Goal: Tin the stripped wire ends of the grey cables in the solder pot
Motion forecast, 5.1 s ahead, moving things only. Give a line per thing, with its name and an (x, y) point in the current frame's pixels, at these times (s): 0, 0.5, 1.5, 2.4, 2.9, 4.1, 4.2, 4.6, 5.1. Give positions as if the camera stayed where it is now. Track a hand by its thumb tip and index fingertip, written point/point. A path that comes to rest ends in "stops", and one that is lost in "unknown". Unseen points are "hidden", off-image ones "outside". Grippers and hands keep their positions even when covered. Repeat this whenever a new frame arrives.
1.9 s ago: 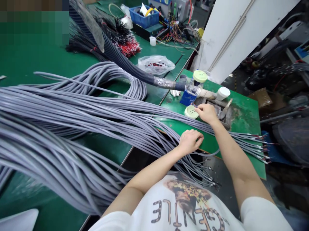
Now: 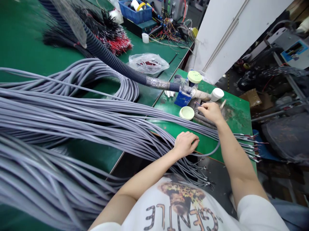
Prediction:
grey cable with stripped wire ends: (211, 153) (208, 153) (213, 152) (215, 159) (212, 151) (206, 162) (207, 163) (221, 167) (212, 151)
left hand: (199, 141)/(198, 141) (198, 141)/(197, 141) (199, 141)/(198, 141) (206, 142)/(206, 141) (209, 148)/(207, 139) (197, 139)/(200, 138) (197, 137)/(199, 139) (196, 142)/(197, 141) (192, 142)/(194, 139)
right hand: (199, 107)/(201, 112) (190, 110)/(192, 112) (211, 109)/(213, 110) (208, 143)/(206, 148) (213, 155)/(212, 139) (206, 149)/(202, 143) (201, 152)/(197, 146) (215, 119)/(209, 116) (198, 105)/(196, 106)

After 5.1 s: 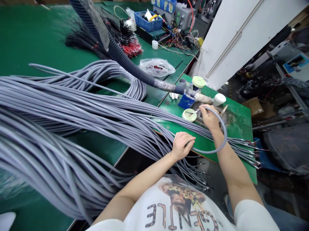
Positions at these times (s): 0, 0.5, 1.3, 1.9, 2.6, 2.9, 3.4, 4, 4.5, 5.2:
grey cable with stripped wire ends: (212, 152) (212, 150) (214, 140) (222, 171) (223, 186) (220, 180) (215, 165) (216, 154) (215, 137) (214, 157)
left hand: (193, 142)/(196, 140) (194, 142)/(196, 139) (194, 142)/(196, 139) (199, 142)/(203, 138) (211, 154)/(214, 157) (210, 155)/(212, 161) (205, 149)/(207, 147) (208, 148)/(205, 148) (206, 141)/(206, 142) (203, 140)/(203, 140)
right hand: (201, 107)/(199, 108) (202, 106)/(200, 107) (221, 106)/(220, 107) (223, 135)/(220, 128) (212, 172)/(213, 167) (217, 166)/(218, 158) (215, 167)/(218, 149) (207, 151)/(207, 145) (210, 137)/(208, 140) (213, 116)/(214, 119)

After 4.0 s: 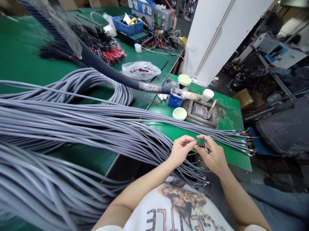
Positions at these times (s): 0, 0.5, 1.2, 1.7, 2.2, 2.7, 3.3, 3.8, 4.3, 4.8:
grey cable with stripped wire ends: (205, 148) (203, 131) (207, 151) (208, 151) (215, 164) (215, 170) (208, 136) (203, 136) (198, 159) (212, 154)
left hand: (196, 142)/(195, 143) (195, 136)/(195, 138) (194, 136)/(195, 136) (194, 136)/(195, 137) (194, 136)/(195, 134) (205, 137)/(202, 138) (201, 136)/(199, 135) (199, 134)/(198, 134) (199, 133)/(196, 133) (198, 133)/(198, 129)
right hand: (196, 146)/(197, 140) (198, 132)/(197, 135) (203, 112)/(205, 114) (204, 110)/(206, 115) (208, 128)/(204, 120) (200, 142)/(200, 124) (202, 137)/(203, 138) (201, 136)/(201, 139) (202, 129)/(202, 133) (206, 115)/(206, 118)

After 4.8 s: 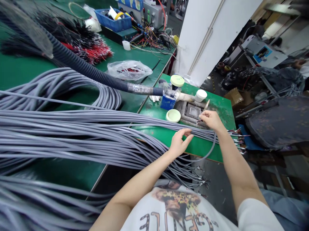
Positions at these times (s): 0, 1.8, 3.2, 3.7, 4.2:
bundle of grey cables: (88, 139) (88, 139) (81, 143) (82, 138) (78, 148)
left hand: (193, 136)/(192, 131) (140, 173)/(141, 180) (134, 138)/(133, 136) unknown
right hand: (200, 116)/(200, 119) (227, 183)/(228, 186) (164, 167)/(165, 163) (163, 167)/(165, 164) (168, 171)/(169, 165)

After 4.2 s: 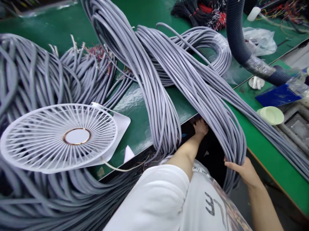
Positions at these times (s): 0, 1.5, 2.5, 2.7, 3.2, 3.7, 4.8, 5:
grey cable with stripped wire ends: hidden hidden outside (283, 191) (281, 187) (277, 182) (260, 148) (256, 149)
bundle of grey cables: (198, 93) (187, 94) (184, 97) stops
left hand: (210, 127)/(206, 121) (281, 178)/(279, 174) (287, 192)/(287, 189) (295, 176)/(290, 173) (291, 179)/(281, 174) (282, 166)/(272, 166) (289, 182)/(278, 177) (295, 190)/(281, 184)
right hand: (226, 163)/(227, 158) (210, 166)/(218, 153) outside/(292, 202) (273, 200)/(260, 188) (277, 191)/(262, 180) (274, 185)/(261, 177) (281, 189)/(283, 176) (285, 189)/(285, 179)

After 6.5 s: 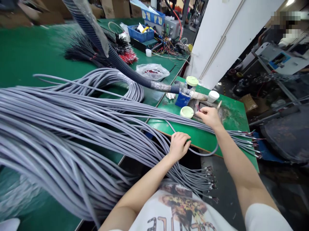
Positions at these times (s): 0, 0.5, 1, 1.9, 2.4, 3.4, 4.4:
grey cable with stripped wire ends: (203, 155) (200, 149) (204, 146) (204, 144) (203, 143) (205, 144) (210, 155)
right hand: (198, 113)/(200, 117) (192, 111)/(192, 112) (205, 106)/(206, 108) (209, 110)/(209, 111) (196, 107)/(198, 110) (208, 109)/(209, 110) (212, 115)/(214, 121)

